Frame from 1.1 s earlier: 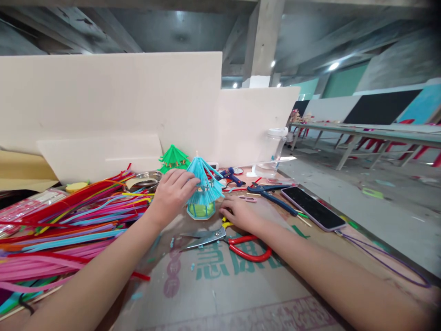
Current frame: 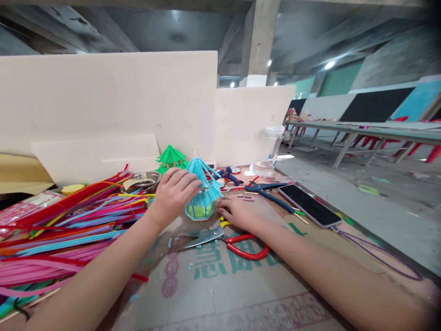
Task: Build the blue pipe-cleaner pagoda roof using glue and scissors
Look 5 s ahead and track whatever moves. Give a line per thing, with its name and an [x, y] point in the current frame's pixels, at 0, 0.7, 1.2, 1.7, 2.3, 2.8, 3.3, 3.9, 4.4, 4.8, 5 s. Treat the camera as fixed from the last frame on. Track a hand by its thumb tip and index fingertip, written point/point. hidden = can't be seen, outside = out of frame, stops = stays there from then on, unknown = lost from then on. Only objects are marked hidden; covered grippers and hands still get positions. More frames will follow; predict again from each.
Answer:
blue pipe-cleaner pagoda: [200, 188] [198, 190] [197, 193] [201, 193] [200, 196] [200, 196] [196, 199] [197, 199] [196, 200] stops
left hand: [198, 189]/[201, 184] [179, 187]/[182, 173] [185, 191]/[185, 172] [189, 194]/[189, 188] [187, 201]/[197, 196] [189, 169]/[189, 160] [195, 169]/[197, 165] [197, 174]/[202, 168] [196, 173]/[199, 169] [200, 178]/[199, 169] [193, 172]/[194, 169]
right hand: [220, 209]/[217, 213] [220, 210]/[217, 214] [214, 208]/[212, 209] [208, 214]/[209, 208] [213, 214]/[209, 207] [222, 208]/[220, 206] [211, 198]/[209, 200] [203, 196]/[208, 210] [207, 190]/[208, 208] [206, 188]/[209, 203] [208, 184]/[208, 199]

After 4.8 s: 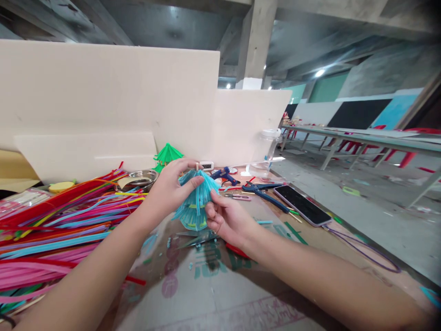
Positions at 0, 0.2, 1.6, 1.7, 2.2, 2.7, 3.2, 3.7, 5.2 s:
blue pipe-cleaner pagoda: [196, 200] [194, 200] [185, 197] [181, 195] [177, 198] [173, 197] [179, 195] [176, 195] [184, 197]
left hand: [203, 177]/[201, 168] [196, 171]/[196, 168] [181, 162]/[176, 166] [180, 163]/[174, 166] [183, 162]/[175, 168] [172, 159]/[173, 163] [176, 158]/[175, 162] [171, 161]/[173, 163] [187, 163]/[185, 167]
right hand: [208, 187]/[211, 202] [210, 184]/[210, 199] [206, 190]/[200, 193] [206, 190]/[202, 192] [204, 194]/[204, 191] [200, 203]/[199, 196] [211, 185]/[211, 182] [202, 198]/[202, 193] [194, 201]/[198, 210]

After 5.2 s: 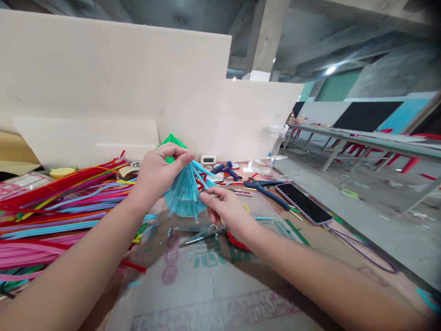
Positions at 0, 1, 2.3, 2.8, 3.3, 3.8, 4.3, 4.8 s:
blue pipe-cleaner pagoda: [187, 188] [193, 191] [189, 184] [188, 184] [189, 180] stops
left hand: [193, 154]/[190, 158] [201, 159]/[198, 163] [165, 162]/[167, 170] [182, 154]/[181, 150] [193, 151]/[192, 149] [167, 154]/[165, 156] [161, 161]/[159, 165] [173, 173]/[170, 178]
right hand: [198, 193]/[201, 202] [202, 194]/[207, 204] [214, 189]/[217, 197] [213, 194]/[212, 201] [214, 196]/[214, 202] [214, 196]/[213, 204] [211, 197]/[210, 204] [208, 200]/[210, 206]

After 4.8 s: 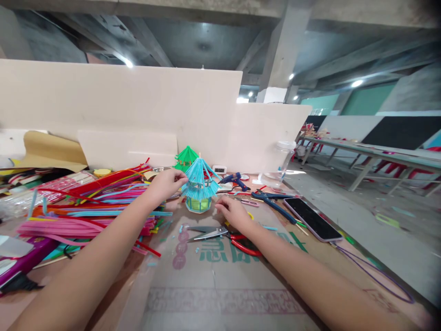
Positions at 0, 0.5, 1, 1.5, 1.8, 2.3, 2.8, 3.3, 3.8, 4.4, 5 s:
small metal clippers: [248, 202] hidden hidden hidden hidden hidden hidden [212, 199] [211, 205] stops
left hand: [188, 179]/[185, 183] [189, 195]/[183, 190] [188, 189]/[177, 195] [188, 193]/[180, 200] [184, 193]/[177, 200] [192, 199]/[185, 204] [185, 174]/[186, 171] [190, 191]/[188, 170] [195, 196]/[193, 176] [195, 196]/[194, 181] [196, 196]/[195, 183]
right hand: [216, 205]/[217, 210] [223, 200]/[227, 206] [229, 201]/[227, 204] [230, 203]/[227, 206] [230, 203]/[227, 207] [243, 193]/[239, 192] unknown

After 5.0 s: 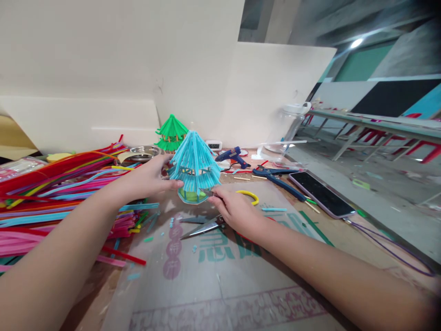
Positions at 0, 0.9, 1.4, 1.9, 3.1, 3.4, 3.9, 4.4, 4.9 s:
small metal clippers: [206, 192] [206, 191] [222, 180] [224, 182] [225, 181] [223, 183] stops
left hand: [187, 182]/[185, 163] [188, 182]/[184, 164] [188, 181]/[179, 166] [184, 178]/[177, 168] stops
right hand: [210, 198]/[212, 202] [210, 197]/[212, 202] [225, 188]/[230, 187] [230, 188]/[231, 185] [230, 187]/[232, 185] [228, 189]/[229, 187] [227, 188]/[229, 188] [230, 187]/[233, 188] [229, 190]/[232, 191]

